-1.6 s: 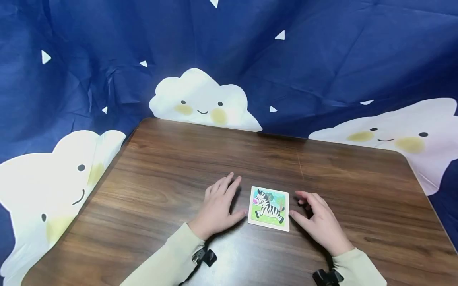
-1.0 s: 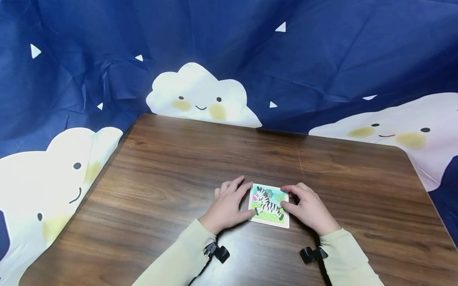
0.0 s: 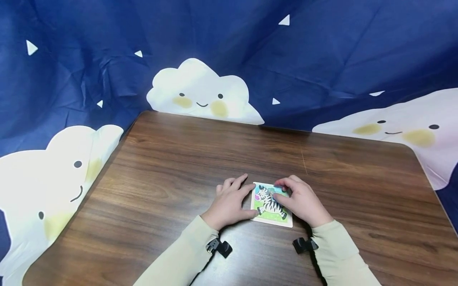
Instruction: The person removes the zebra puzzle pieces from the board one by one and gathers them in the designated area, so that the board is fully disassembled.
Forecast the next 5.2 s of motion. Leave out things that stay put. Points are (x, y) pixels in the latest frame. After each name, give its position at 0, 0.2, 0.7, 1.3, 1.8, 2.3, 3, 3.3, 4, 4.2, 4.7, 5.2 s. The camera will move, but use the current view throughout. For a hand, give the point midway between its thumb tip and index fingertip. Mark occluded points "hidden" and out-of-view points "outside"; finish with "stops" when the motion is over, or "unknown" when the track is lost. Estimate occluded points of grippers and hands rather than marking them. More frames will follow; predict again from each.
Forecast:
blue corner puzzle piece with zebra head: (261, 191) (261, 191) (261, 191) (261, 189) (261, 189) (263, 188) (285, 183) (297, 179) (313, 175) (316, 174) (320, 171) (321, 172)
right hand: (279, 190) (272, 189) (268, 190) (270, 188) (270, 187) (273, 186) (295, 180) (307, 177) (323, 173) (324, 172) (330, 169) (334, 165)

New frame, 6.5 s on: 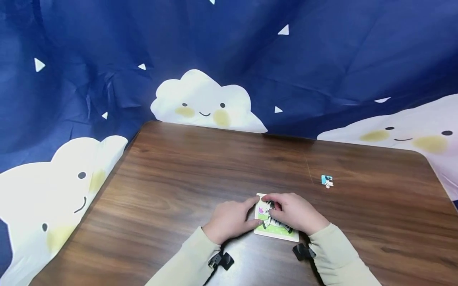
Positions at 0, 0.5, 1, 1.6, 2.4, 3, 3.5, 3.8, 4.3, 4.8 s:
left hand: (264, 208) (265, 209) (265, 209) (264, 209) (265, 209) (265, 209) (265, 209) (265, 209) (267, 210) (273, 216)
right hand: (271, 205) (274, 206) (273, 205) (287, 201) (289, 205) (289, 205) (290, 207) (291, 208) (290, 204) (290, 204)

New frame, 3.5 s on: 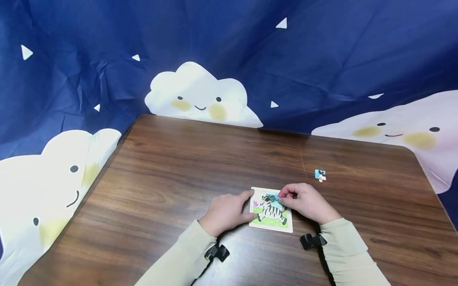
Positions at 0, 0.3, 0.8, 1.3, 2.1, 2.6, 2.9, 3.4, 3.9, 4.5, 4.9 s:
blue edge puzzle piece with dark green tree: (271, 199) (272, 198) (271, 197) (271, 197) (281, 191) (308, 191) (315, 189) (333, 186) (341, 182) (341, 179) (341, 178)
left hand: (260, 203) (260, 202) (262, 204) (268, 210) (262, 202) stops
right hand: (284, 200) (285, 202) (285, 197) (284, 198) (295, 190) (322, 188) (329, 186) (347, 186) (353, 183) (353, 180) (355, 178)

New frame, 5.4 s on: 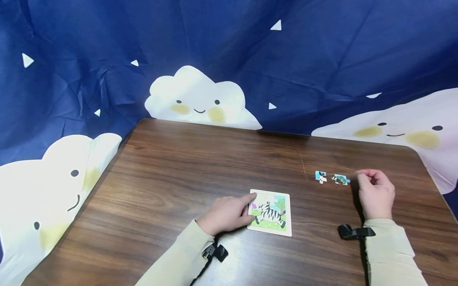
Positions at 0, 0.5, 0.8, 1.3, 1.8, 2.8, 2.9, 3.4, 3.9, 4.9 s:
light green and blue corner puzzle piece: (281, 201) (281, 201) (281, 201) (281, 201) (281, 205) (276, 201) (276, 199) (285, 190) (305, 181) (360, 178)
right hand: (363, 172) (345, 174) (322, 179) (283, 202) (280, 207) (282, 206) (283, 204) (291, 194) (313, 184) (368, 180)

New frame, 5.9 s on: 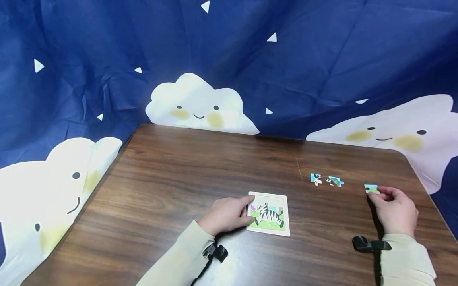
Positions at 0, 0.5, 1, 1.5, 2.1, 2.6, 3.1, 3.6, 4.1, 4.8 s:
light green and blue corner puzzle piece: (371, 189) (362, 186) (355, 183) stops
puzzle piece with pink zebra muzzle: (255, 210) (255, 210) (255, 210) (255, 210) (255, 210) (255, 210) (255, 210) (256, 211) (255, 212) (269, 204)
right hand: (380, 191) (371, 190) (366, 187) (345, 182) (305, 190) (273, 197) (261, 210) (262, 210) (264, 208) (278, 202)

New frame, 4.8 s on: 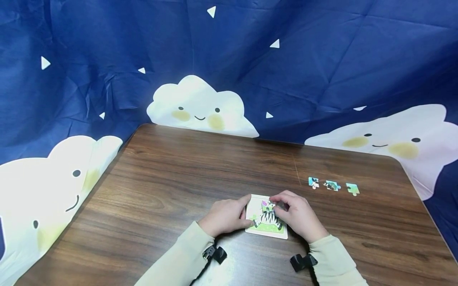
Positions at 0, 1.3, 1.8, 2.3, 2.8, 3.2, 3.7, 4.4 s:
puzzle piece with pink zebra muzzle: (268, 206) (308, 201) (317, 200) stops
right hand: (277, 203) (317, 199) (325, 199) (325, 198) (310, 196) (288, 204) (274, 214) (275, 215)

